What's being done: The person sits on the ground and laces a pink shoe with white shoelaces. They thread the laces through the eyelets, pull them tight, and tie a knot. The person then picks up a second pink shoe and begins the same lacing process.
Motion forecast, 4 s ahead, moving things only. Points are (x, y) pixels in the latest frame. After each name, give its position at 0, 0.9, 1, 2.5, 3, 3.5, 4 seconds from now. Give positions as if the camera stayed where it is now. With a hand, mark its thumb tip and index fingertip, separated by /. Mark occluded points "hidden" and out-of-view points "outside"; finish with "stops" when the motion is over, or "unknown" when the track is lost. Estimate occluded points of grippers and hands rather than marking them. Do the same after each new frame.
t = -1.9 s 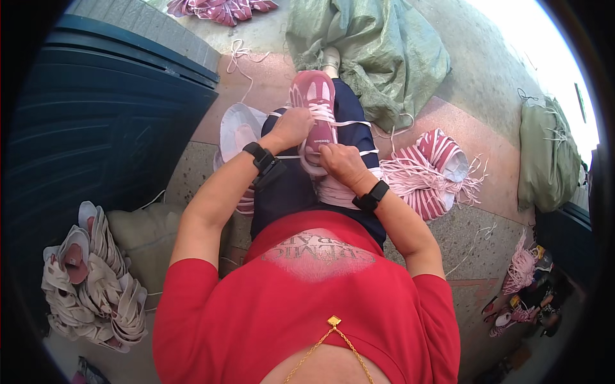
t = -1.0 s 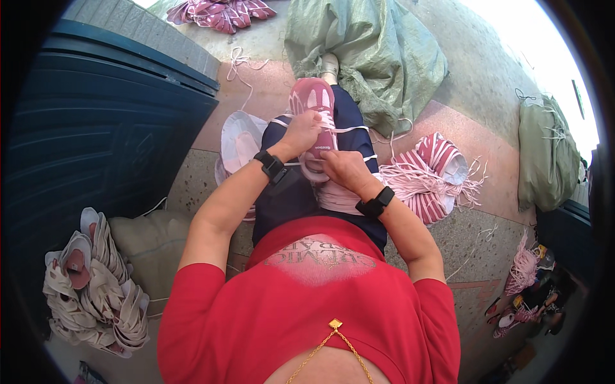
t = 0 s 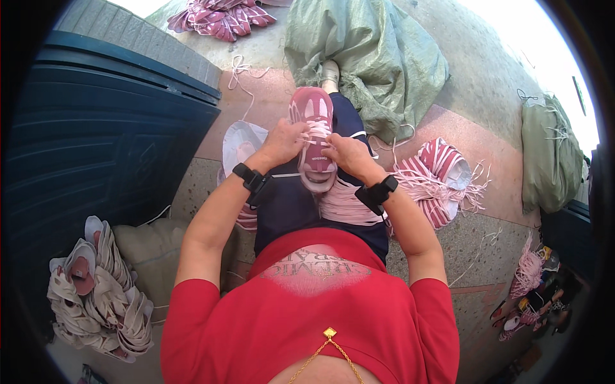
left hand: (302, 142)/(306, 129) (319, 152)/(325, 145) (318, 155)/(324, 147) (301, 141)/(305, 129) (308, 142)/(318, 125) (138, 161)/(139, 160) (153, 138)/(154, 135)
right hand: (327, 149)/(333, 145) (344, 145)/(343, 153) (344, 144)/(342, 150) (325, 141)/(323, 135) (328, 138)/(325, 131) (331, 127)/(327, 122) (328, 139)/(322, 131)

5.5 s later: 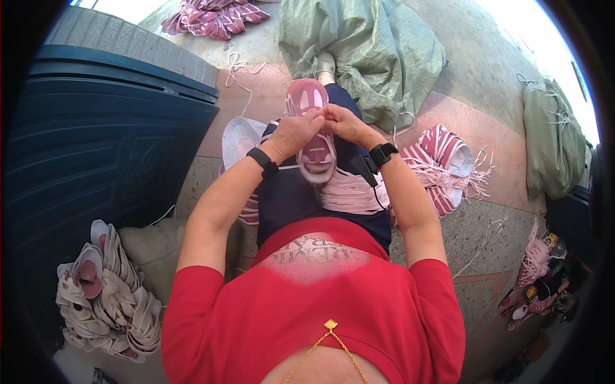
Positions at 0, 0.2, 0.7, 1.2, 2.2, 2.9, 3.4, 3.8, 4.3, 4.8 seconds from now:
white shoelace: (317, 123) (317, 120) (308, 125) (302, 124) (314, 123) stops
left hand: (316, 127)/(319, 119) (314, 126)/(318, 119) (205, 72)/(214, 84) (98, 102)/(108, 118) (307, 116)/(308, 112) (171, 114)/(175, 116) (250, 123)/(255, 123) (292, 140)/(290, 141) (299, 136)/(296, 132) (298, 145)/(291, 136)
right hand: (319, 124)/(317, 119) (319, 125)/(316, 119) (316, 126)/(316, 117) (318, 129)/(319, 122) (352, 143)/(354, 150) (505, 186)/(503, 192) (432, 137)/(432, 128) (339, 153)/(337, 157) (345, 153)/(345, 154) (338, 135)/(340, 134)

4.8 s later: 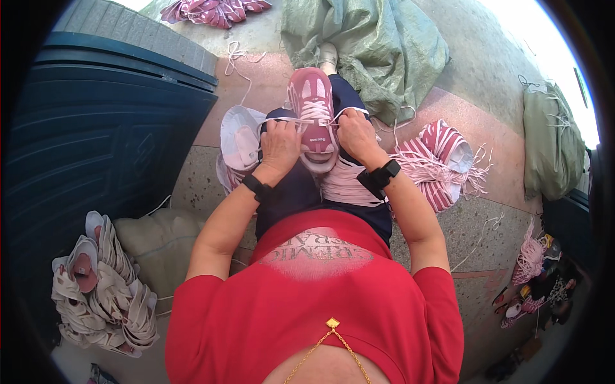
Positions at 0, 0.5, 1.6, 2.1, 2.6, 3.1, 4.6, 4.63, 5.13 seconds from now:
white shoelace: (315, 113) (313, 113) (318, 116) (321, 125) (315, 114) (310, 116) (316, 113) stops
left hand: (300, 134)/(293, 126) (298, 131)/(298, 127) (338, 97)/(334, 86) (311, 103)/(314, 93) (297, 116)/(299, 102) (293, 109)/(293, 103) (292, 130)/(293, 133) (292, 130)/(293, 132) (298, 129)/(296, 130)
right hand: (341, 126)/(343, 125) (331, 126)/(334, 123) (335, 126)/(333, 120) (515, 85)/(501, 71) (310, 131)/(313, 131) (356, 72)/(371, 87) (341, 127)/(342, 129) (341, 127)/(342, 129) (337, 129)/(336, 126)

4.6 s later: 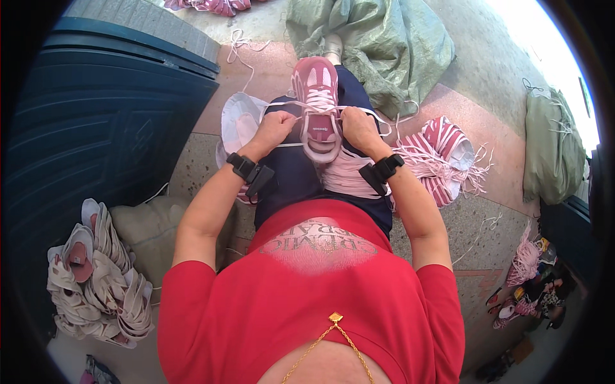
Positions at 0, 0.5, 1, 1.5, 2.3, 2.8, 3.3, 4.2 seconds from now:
left hand: (295, 118)/(295, 121) (301, 117)/(299, 119) (300, 123)/(296, 119) (319, 108)/(315, 104) (305, 107)/(306, 101) (281, 115)/(280, 115) (287, 109)/(285, 108) (330, 94)/(337, 96)
right hand: (344, 117)/(345, 120) (341, 119)/(339, 116) (339, 119)/(345, 119) (339, 126)/(337, 120) (438, 77)/(424, 74) (313, 125)/(311, 129) (334, 123)/(331, 129) (413, 48)/(393, 46)

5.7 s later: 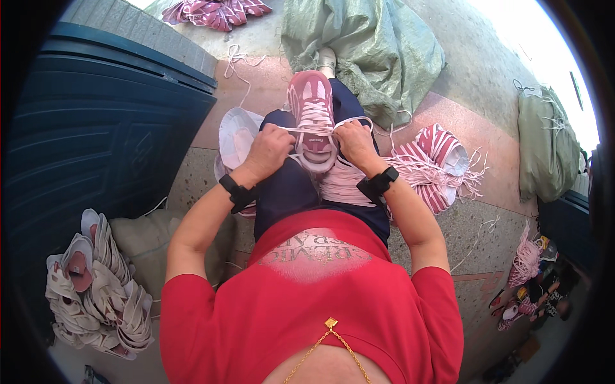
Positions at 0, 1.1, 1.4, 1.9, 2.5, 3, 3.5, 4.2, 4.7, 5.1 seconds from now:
pink shoe upper: (313, 120) (317, 118) (316, 119) (315, 118) (313, 116) (312, 120) (316, 121) (326, 119) (318, 117) (315, 116)
white shoelace: (314, 118) (320, 118) (319, 119) (318, 117) (314, 113) (314, 114) (316, 115) (334, 124) (314, 117) (302, 119)
pink shoe upper: (239, 138) (239, 138) (239, 138) (239, 138) (239, 138) (239, 138) (239, 138) (239, 138) (210, 121) (258, 121)
left hand: (293, 151)/(290, 142) (293, 138)/(292, 138) (292, 136)/(291, 137) (294, 131)/(290, 134) (297, 132)/(298, 127) (312, 94)/(312, 94) (323, 79)/(322, 81) (218, 147)/(216, 151) (190, 135)/(185, 130) (241, 128)/(237, 110)
right hand: (339, 138)/(337, 139) (338, 137)/(341, 135) (338, 139)/(340, 135) (337, 139)/(339, 136) (338, 134)/(331, 127) (314, 92)/(317, 90) (318, 79)/(317, 80) (394, 154)/(394, 151) (313, 134)/(310, 127) (303, 144)/(301, 132)

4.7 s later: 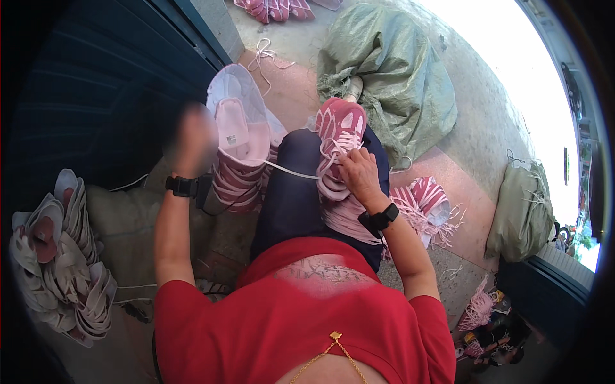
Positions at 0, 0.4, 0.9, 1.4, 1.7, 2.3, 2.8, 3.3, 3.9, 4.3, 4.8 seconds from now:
white shoelace: (343, 149) (340, 151) (368, 170) hidden hidden hidden hidden hidden hidden hidden hidden
pink shoe upper: (238, 117) (306, 152) (326, 152) (361, 170) (351, 162) (351, 159) (348, 155) (344, 149) (346, 153) stops
left hand: (213, 124)/(209, 117) (294, 147)/(295, 126) (264, 151)/(265, 146) (316, 198)/(323, 178) (317, 196)/(326, 182) (332, 204)/(342, 194) (331, 168)/(317, 159) (321, 166)/(318, 163) (332, 179)/(339, 166) (339, 185)/(347, 176) (352, 202)/(357, 196)
right hand: (343, 167)/(342, 161) (334, 176)/(335, 163) (323, 173)/(317, 170) (379, 176)/(371, 167) (370, 179)/(351, 180) (358, 173)/(365, 164) (354, 170)/(360, 159) (353, 170)/(360, 156) (351, 172)/(356, 157) (367, 199)/(365, 193) (368, 206)/(368, 204)

